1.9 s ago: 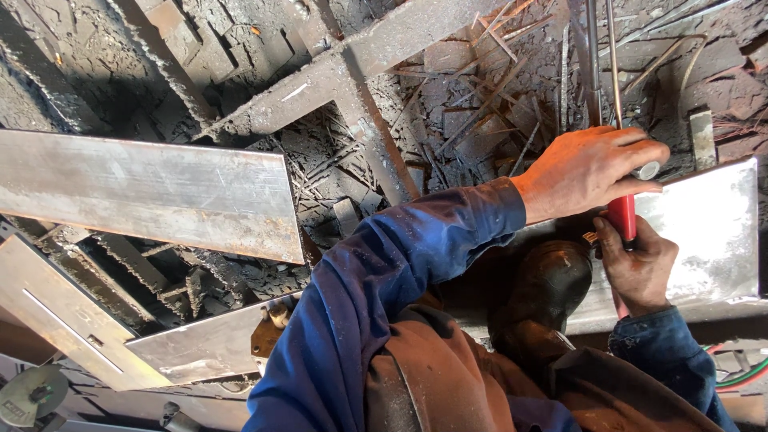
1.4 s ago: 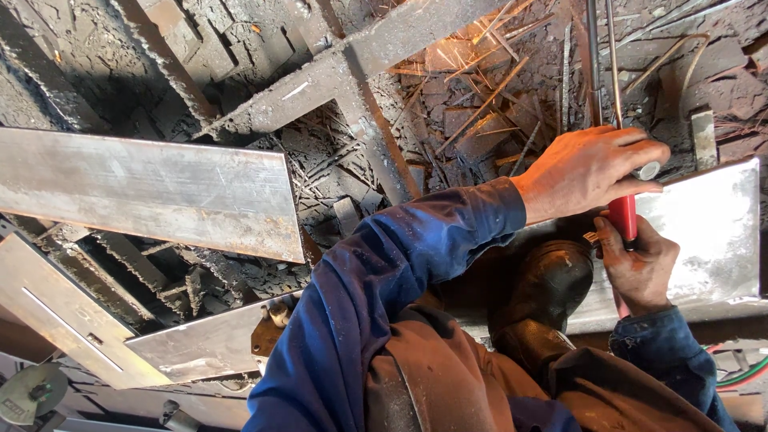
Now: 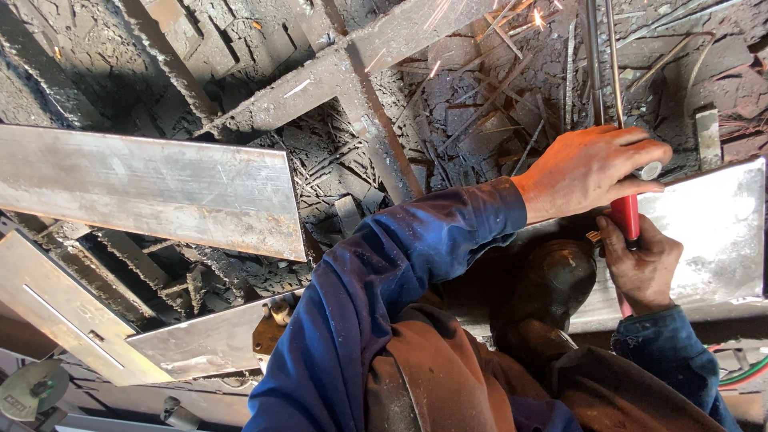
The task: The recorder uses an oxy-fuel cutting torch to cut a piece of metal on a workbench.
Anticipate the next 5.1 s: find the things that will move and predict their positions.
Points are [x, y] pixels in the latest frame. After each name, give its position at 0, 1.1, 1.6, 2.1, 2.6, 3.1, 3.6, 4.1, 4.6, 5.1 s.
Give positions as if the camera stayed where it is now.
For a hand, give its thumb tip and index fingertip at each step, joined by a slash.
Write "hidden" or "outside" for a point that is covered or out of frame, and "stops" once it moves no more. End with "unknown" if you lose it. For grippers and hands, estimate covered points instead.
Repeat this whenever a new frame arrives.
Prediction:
oxy-fuel cutting torch with red handle: [625, 208] [624, 207] [625, 208] [625, 208] [625, 209] [624, 209] [649, 260] [752, 269] [730, 279] [747, 286]
left hand: [658, 194]/[662, 157] [657, 193]/[661, 157] [658, 194]/[660, 158] [656, 194]/[660, 158] [655, 195]/[659, 158] [656, 196]/[659, 159] [677, 237]/[712, 206] unknown
right hand: [604, 222]/[608, 216] [604, 223]/[610, 217] [604, 224]/[609, 218] [604, 224]/[611, 216] [604, 224]/[611, 216] [604, 225]/[611, 216] [626, 265]/[629, 266] [685, 295]/[675, 292] [675, 305]/[671, 300] [686, 310]/[682, 309]

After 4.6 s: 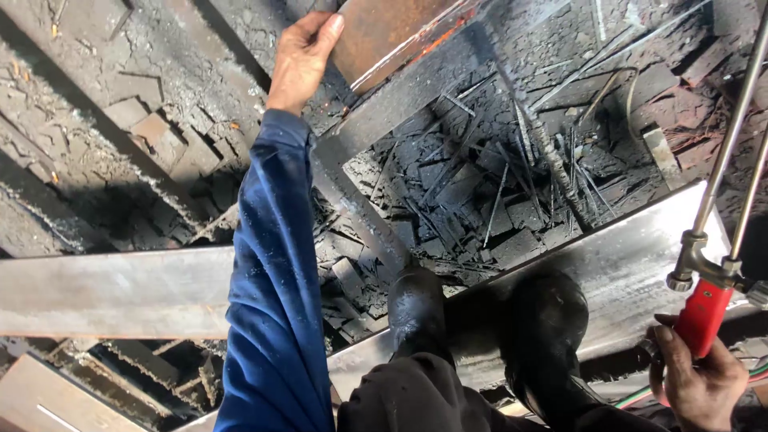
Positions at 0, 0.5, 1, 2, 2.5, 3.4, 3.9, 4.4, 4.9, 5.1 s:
oxy-fuel cutting torch with red handle: [709, 300] [728, 303] [716, 303] [695, 283] [686, 262] [682, 205] [670, 192] [703, 219] [716, 223] [688, 207]
rusty steel plate with chalk lines: [386, 31] [378, 35] [406, 17] [409, 18] [418, 26] [445, 49] [445, 49] [432, 18] outside [420, 51]
left hand: [340, 21]/[342, 18] [333, 2]/[330, 22] outside outside unknown
right hand: [664, 332]/[661, 326] [677, 335]/[674, 333] [667, 334]/[665, 324] [654, 317]/[650, 310] [646, 295]/[642, 292] [655, 252]/[656, 250] [646, 239]/[646, 238] [657, 263]/[656, 260] [664, 263]/[660, 268] [652, 248]/[651, 246]

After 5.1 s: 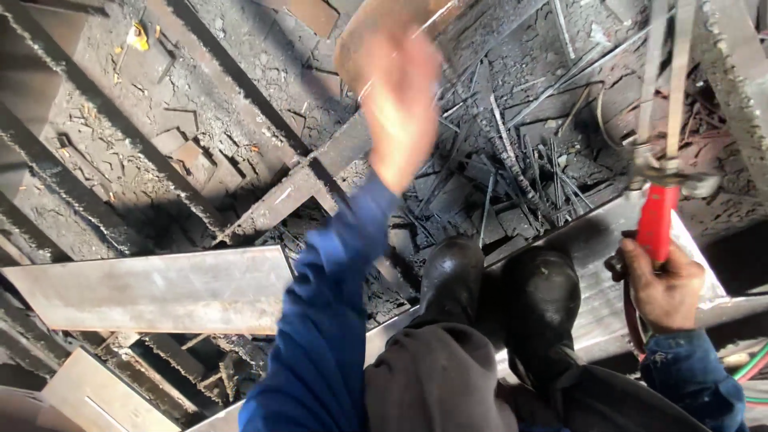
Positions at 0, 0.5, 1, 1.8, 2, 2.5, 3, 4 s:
oxy-fuel cutting torch with red handle: [659, 204] [593, 207] [604, 218] stops
left hand: [424, 65]/[422, 52] [622, 225]/[621, 164] [621, 206]/[622, 169] [616, 201]/[629, 167] [615, 201]/[628, 169] stops
right hand: [627, 244]/[628, 243] [587, 238]/[593, 226] [592, 242]/[599, 238] stops

